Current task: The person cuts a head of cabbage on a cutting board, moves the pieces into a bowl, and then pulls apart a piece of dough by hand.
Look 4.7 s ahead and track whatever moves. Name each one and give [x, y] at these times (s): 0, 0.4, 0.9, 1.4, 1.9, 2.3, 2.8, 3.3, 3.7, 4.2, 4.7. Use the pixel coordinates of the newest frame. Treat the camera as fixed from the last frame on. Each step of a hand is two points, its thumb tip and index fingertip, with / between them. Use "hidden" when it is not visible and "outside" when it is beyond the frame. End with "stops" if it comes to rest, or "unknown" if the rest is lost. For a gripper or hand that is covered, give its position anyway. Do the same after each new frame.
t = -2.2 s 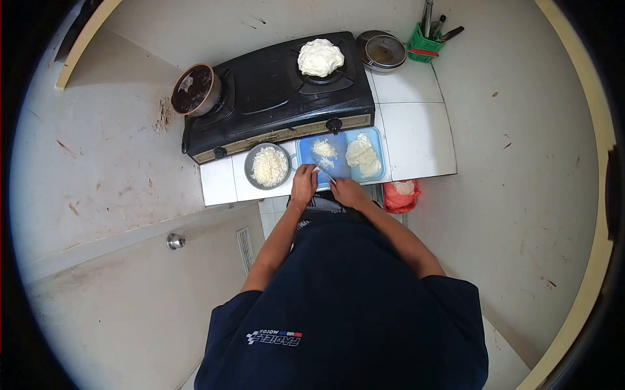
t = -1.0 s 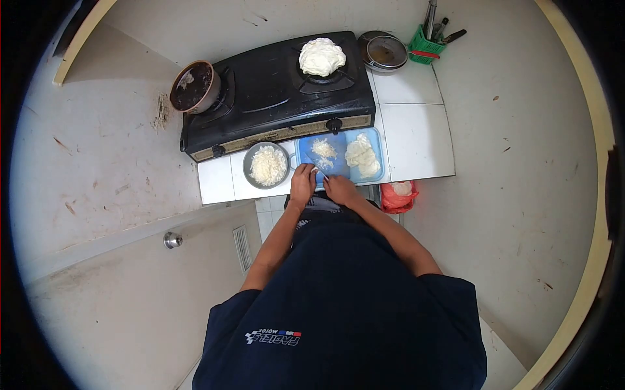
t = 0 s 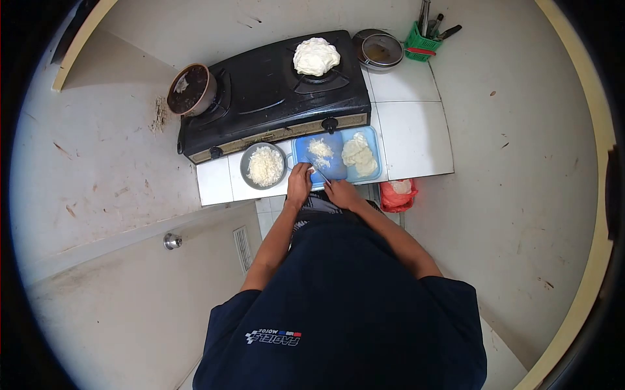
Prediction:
right hand: [324, 184]/[332, 189] [326, 182]/[332, 187] [326, 184]/[333, 187] [325, 183]/[332, 187] [328, 182]/[337, 185] [327, 181]/[335, 183] [327, 182]/[336, 184] [334, 177]/[343, 178] [333, 183]/[342, 187] [326, 183]/[335, 188] [327, 183]/[336, 188]

